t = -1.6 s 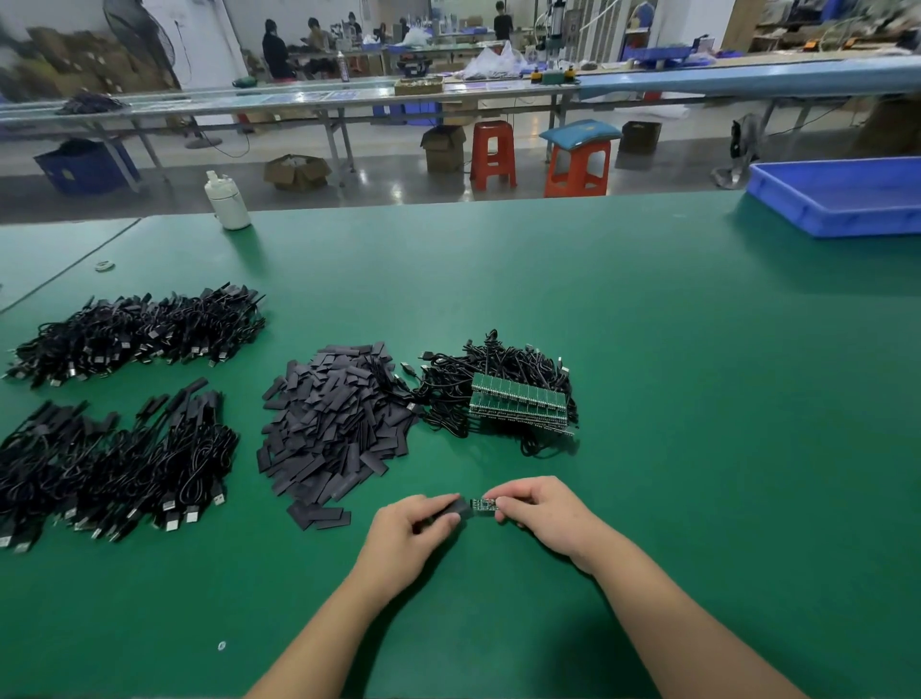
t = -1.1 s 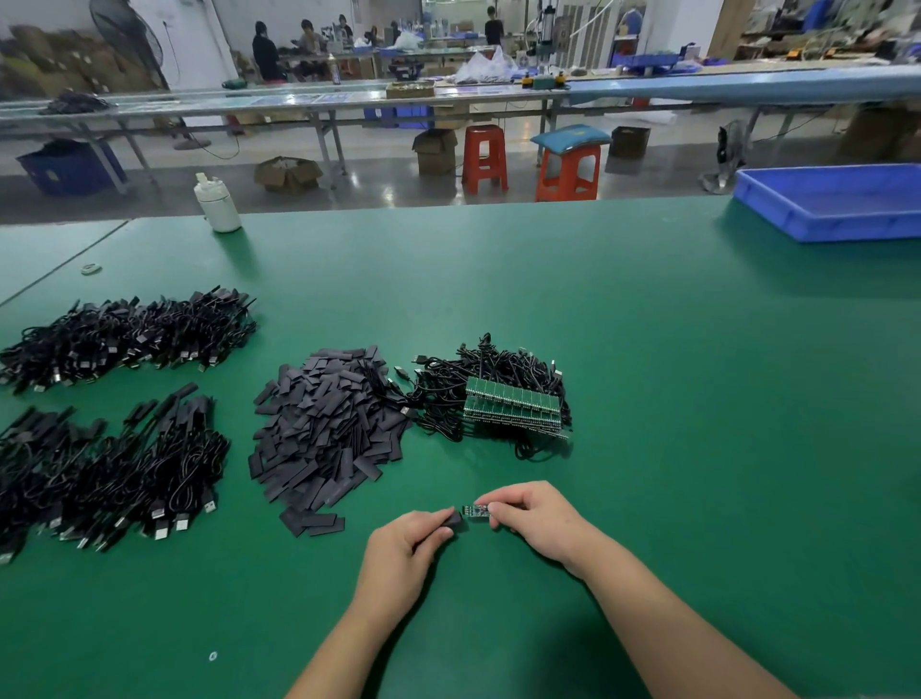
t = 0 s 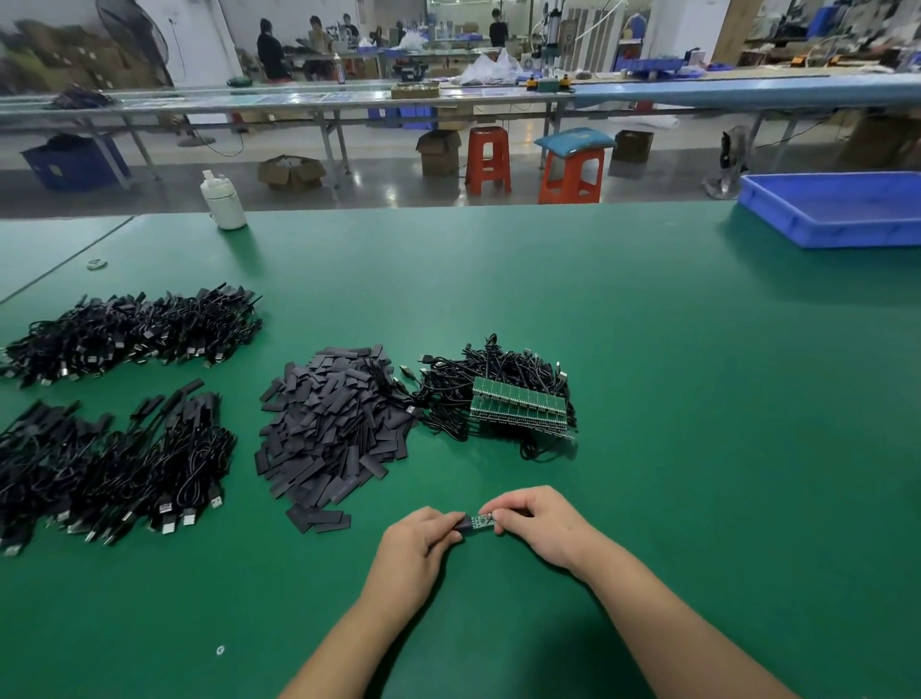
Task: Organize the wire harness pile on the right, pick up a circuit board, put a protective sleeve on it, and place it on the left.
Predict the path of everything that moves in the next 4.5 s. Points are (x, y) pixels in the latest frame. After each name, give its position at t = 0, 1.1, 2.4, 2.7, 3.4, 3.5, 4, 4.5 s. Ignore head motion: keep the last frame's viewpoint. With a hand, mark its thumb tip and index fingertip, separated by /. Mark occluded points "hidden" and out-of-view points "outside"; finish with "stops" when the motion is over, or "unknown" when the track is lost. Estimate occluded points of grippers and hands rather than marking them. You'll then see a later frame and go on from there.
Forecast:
black USB cable with small circuit board: (484, 522) (489, 513) (495, 516) (591, 604) (434, 495) (376, 498) (184, 431) hidden
flat black protective sleeve: (463, 525) (482, 514) hidden hidden (432, 409) (391, 422) hidden hidden
left hand: (459, 530)/(468, 515) (486, 513)/(488, 494) (476, 528)/(491, 501) (464, 517)/(485, 467) (431, 493)/(441, 502) (373, 463)/(382, 468) (210, 463)/(156, 446) (468, 486)/(457, 449)
right hand: (494, 511)/(476, 515) (500, 513)/(485, 491) (505, 515)/(487, 497) (496, 509)/(492, 530) (462, 455)/(457, 445) (482, 486)/(479, 466) (514, 511)/(507, 480) (512, 510)/(505, 481)

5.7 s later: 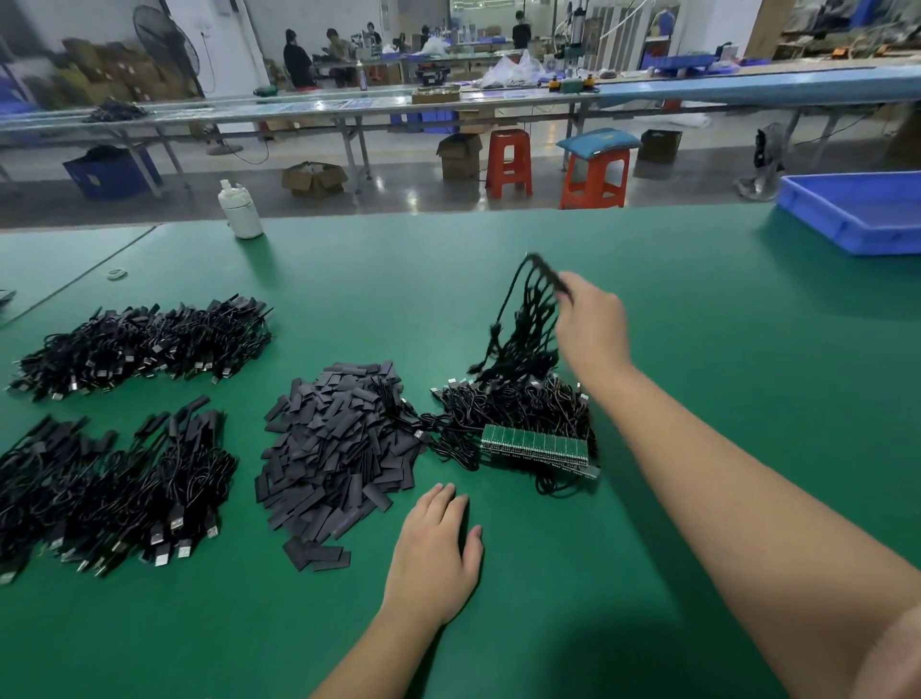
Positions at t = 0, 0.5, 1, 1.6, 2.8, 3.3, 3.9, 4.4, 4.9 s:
circuit board strip with attached black cables: (532, 314) (572, 297) (608, 473) (576, 489) (577, 506) (581, 480) stops
black USB cable with small circuit board: hidden hidden hidden hidden (516, 552) (497, 536) (514, 616) (549, 614) (558, 623)
flat black protective sleeve: hidden hidden hidden hidden hidden hidden (334, 548) (344, 513) (430, 540)
left hand: (477, 524)/(464, 489) (478, 525)/(464, 491) (477, 525)/(465, 491) (516, 449)/(509, 429) (526, 415)/(524, 438) (479, 412)/(474, 425) (333, 563)/(342, 536) (362, 512)/(356, 513) (430, 539)/(436, 508)
right hand: (565, 293)/(552, 288) (581, 262)/(580, 272) (606, 441)/(583, 404) (564, 434)/(597, 441) (540, 406)/(537, 417) (471, 441)/(456, 428) (449, 523)/(437, 520) (481, 526)/(468, 506) (479, 533)/(465, 528)

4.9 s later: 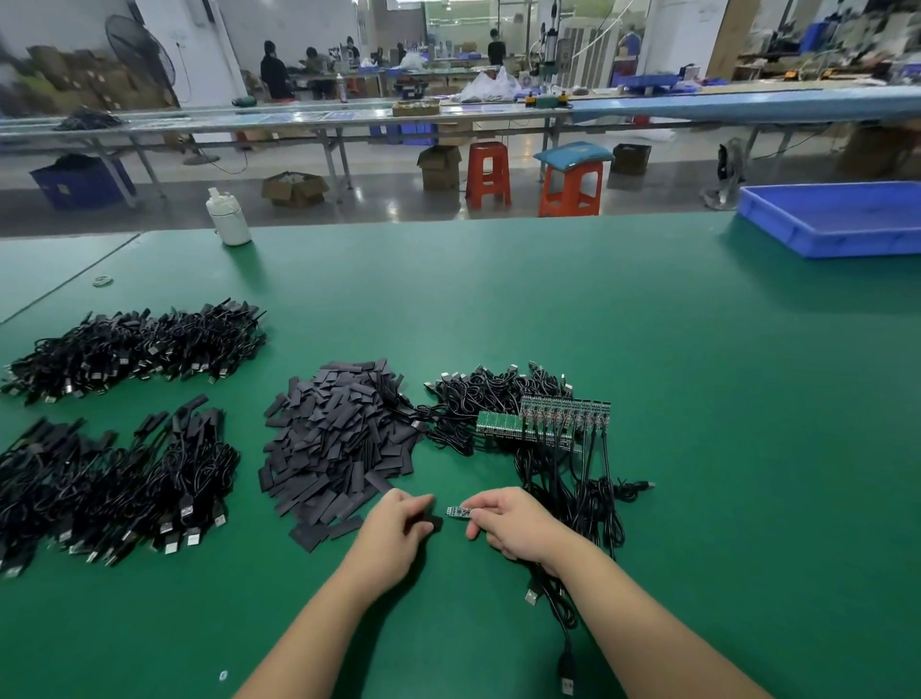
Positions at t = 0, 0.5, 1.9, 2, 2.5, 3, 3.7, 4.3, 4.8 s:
flat black protective sleeve: (429, 520) (435, 518) (439, 513) (441, 514) (456, 516) (462, 515) (457, 514) stops
left hand: (429, 519)/(434, 491) (436, 522)/(430, 506) (441, 515)/(440, 493) (441, 517)/(444, 496) (456, 520)/(460, 512) stops

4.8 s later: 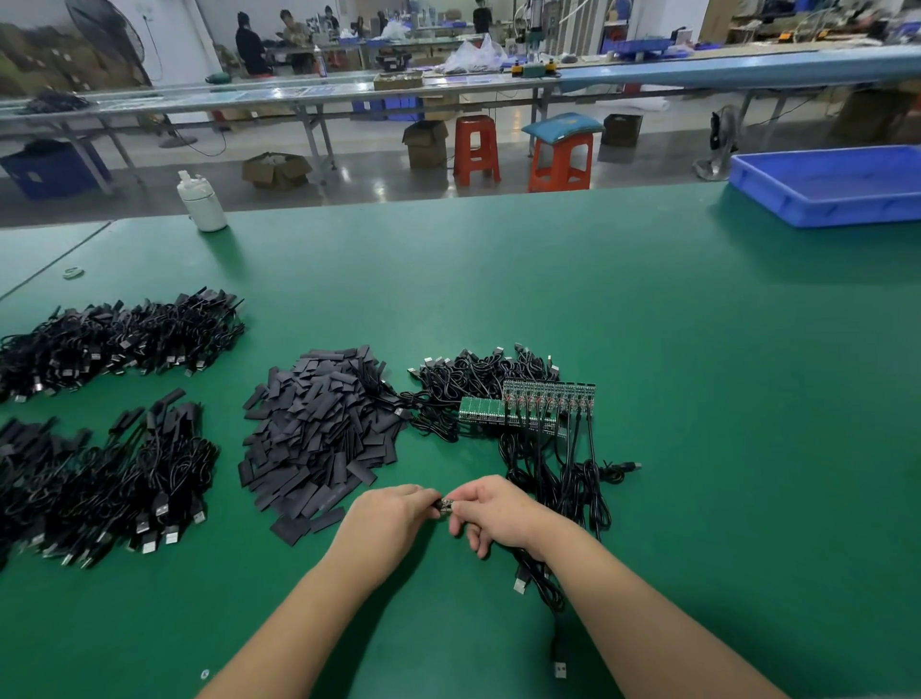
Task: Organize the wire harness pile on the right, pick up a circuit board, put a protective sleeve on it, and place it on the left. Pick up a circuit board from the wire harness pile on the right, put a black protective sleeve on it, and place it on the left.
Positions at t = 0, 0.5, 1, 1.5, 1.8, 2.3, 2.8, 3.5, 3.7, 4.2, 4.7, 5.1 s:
circuit board strip with attached black cables: (550, 442) (550, 442) (550, 442) (550, 442) (550, 442) (545, 469) (539, 482) (557, 474) (554, 472) (558, 452) stops
black USB cable with small circuit board: (537, 575) (539, 575) (540, 574) (485, 537) (441, 525) (159, 443) hidden hidden hidden hidden hidden hidden
flat black protective sleeve: (437, 506) (446, 506) (455, 466) (464, 425) (440, 404) (159, 394) hidden hidden hidden hidden hidden hidden
black USB cable with small circuit board: hidden hidden hidden hidden hidden hidden hidden (488, 491) (412, 452) (454, 484) (479, 530) (493, 533)
flat black protective sleeve: hidden hidden hidden hidden hidden hidden hidden hidden hidden hidden (332, 514) (368, 493)
left hand: (435, 503)/(443, 495) (441, 509)/(447, 505) (449, 509)/(453, 485) (461, 509)/(467, 502) (445, 498)/(449, 496) (156, 457)/(155, 468) (506, 428)/(497, 400) (463, 401)/(467, 418) (401, 384)/(403, 385) (393, 396)/(400, 403) (331, 526)/(325, 508) (363, 498)/(363, 501)
right hand: (456, 506)/(441, 511) (455, 502)/(444, 520) (460, 506)/(443, 515) (463, 444)/(445, 443) (435, 428)/(415, 423) (524, 392)/(528, 374) (511, 402)/(505, 407) (537, 382)/(533, 387) (534, 396)/(538, 366) (411, 421)/(396, 427) (417, 465)/(401, 461) (423, 470)/(407, 472)

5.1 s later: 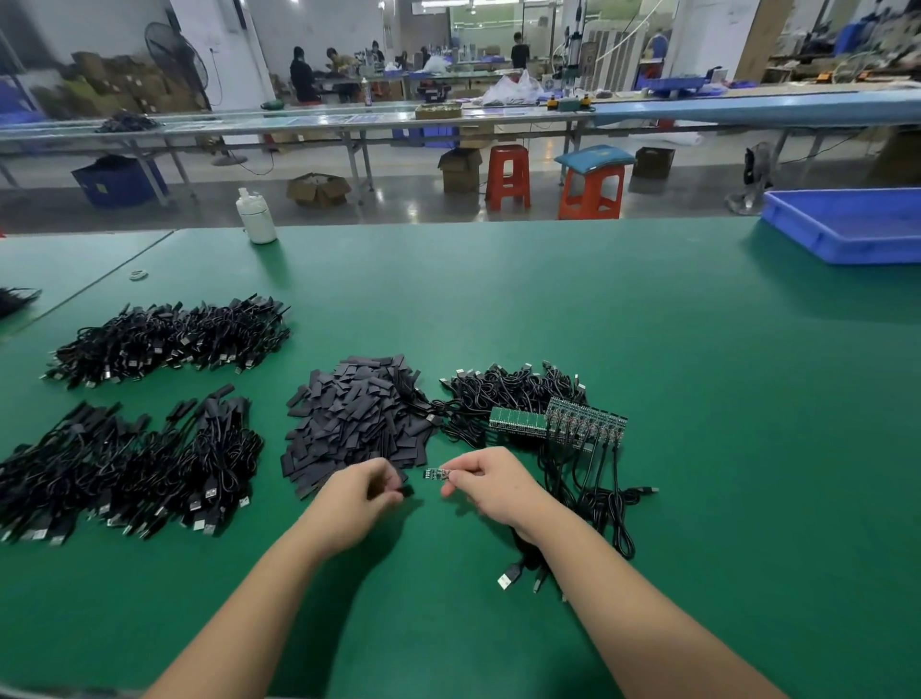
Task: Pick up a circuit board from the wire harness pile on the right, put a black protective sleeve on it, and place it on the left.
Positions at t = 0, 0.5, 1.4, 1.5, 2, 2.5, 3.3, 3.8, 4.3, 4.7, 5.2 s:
circuit board strip with attached black cables: (583, 463) (583, 463) (583, 463) (583, 463) (583, 463) (583, 463) (583, 463) (583, 463) (583, 463) (572, 486) (573, 474)
black USB cable with small circuit board: (518, 536) (533, 513) (535, 520) (534, 520) (527, 524) (526, 529) (504, 527) (513, 532) (470, 479) (290, 476) (269, 472)
flat black protective sleeve: (401, 490) (427, 467) (444, 469) (444, 470) (457, 475) (462, 478) (452, 463) (463, 467) (499, 395) (427, 404) (345, 414)
left hand: (396, 494)/(397, 496) (430, 473)/(440, 459) (437, 478)/(453, 458) (436, 478)/(451, 457) (453, 482)/(464, 464) (461, 481)/(468, 475) (457, 476)/(453, 420) (447, 477)/(463, 459) (472, 495)/(480, 505) (302, 440)/(300, 438) (309, 444)/(304, 420)
right hand: (455, 471)/(439, 472) (478, 456)/(463, 457) (478, 469)/(464, 469) (477, 471)/(464, 471) (469, 475)/(460, 478) (474, 477)/(462, 497) (472, 470)/(454, 456) (477, 466)/(454, 471) (488, 411)/(477, 401) (560, 410)/(562, 375) (565, 408)/(562, 412)

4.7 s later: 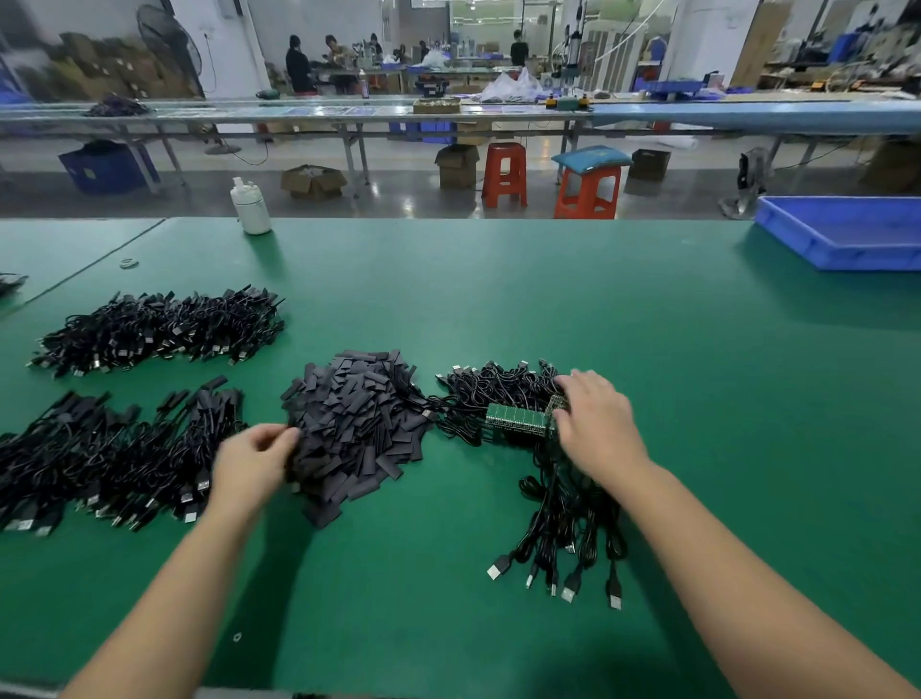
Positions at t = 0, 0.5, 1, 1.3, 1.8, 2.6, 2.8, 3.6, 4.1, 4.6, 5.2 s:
circuit board strip with attached black cables: (568, 483) (569, 471) (565, 492) (565, 494) (582, 472) (576, 452) stops
black USB cable with small circuit board: (285, 468) (262, 465) (239, 461) stops
flat black protective sleeve: (426, 398) (342, 406) (266, 414) stops
black USB cable with small circuit board: hidden hidden hidden hidden (503, 456) (511, 501) (521, 519) (550, 564) (564, 571) (569, 572) (572, 574)
flat black protective sleeve: hidden hidden hidden hidden hidden hidden hidden (458, 489) (463, 493) (468, 493) (466, 506)
left hand: (297, 433)/(295, 431) (304, 437)/(299, 413) (526, 430)/(506, 452) (523, 426)/(510, 454) (452, 376)/(450, 409) (452, 417)/(450, 428) (399, 449)/(411, 444) (452, 487)/(461, 477) (466, 495)/(474, 485) (466, 499)/(475, 483) (466, 514)/(474, 497)
right hand: (557, 407)/(559, 372) (562, 405)/(559, 409) (530, 412)/(531, 422) (531, 408)/(529, 421) (561, 397)/(561, 403) (461, 430)/(452, 444) (472, 443)/(466, 470) (499, 487)/(494, 510) (500, 486)/(497, 513) (501, 487)/(497, 515) (494, 496)/(496, 525)

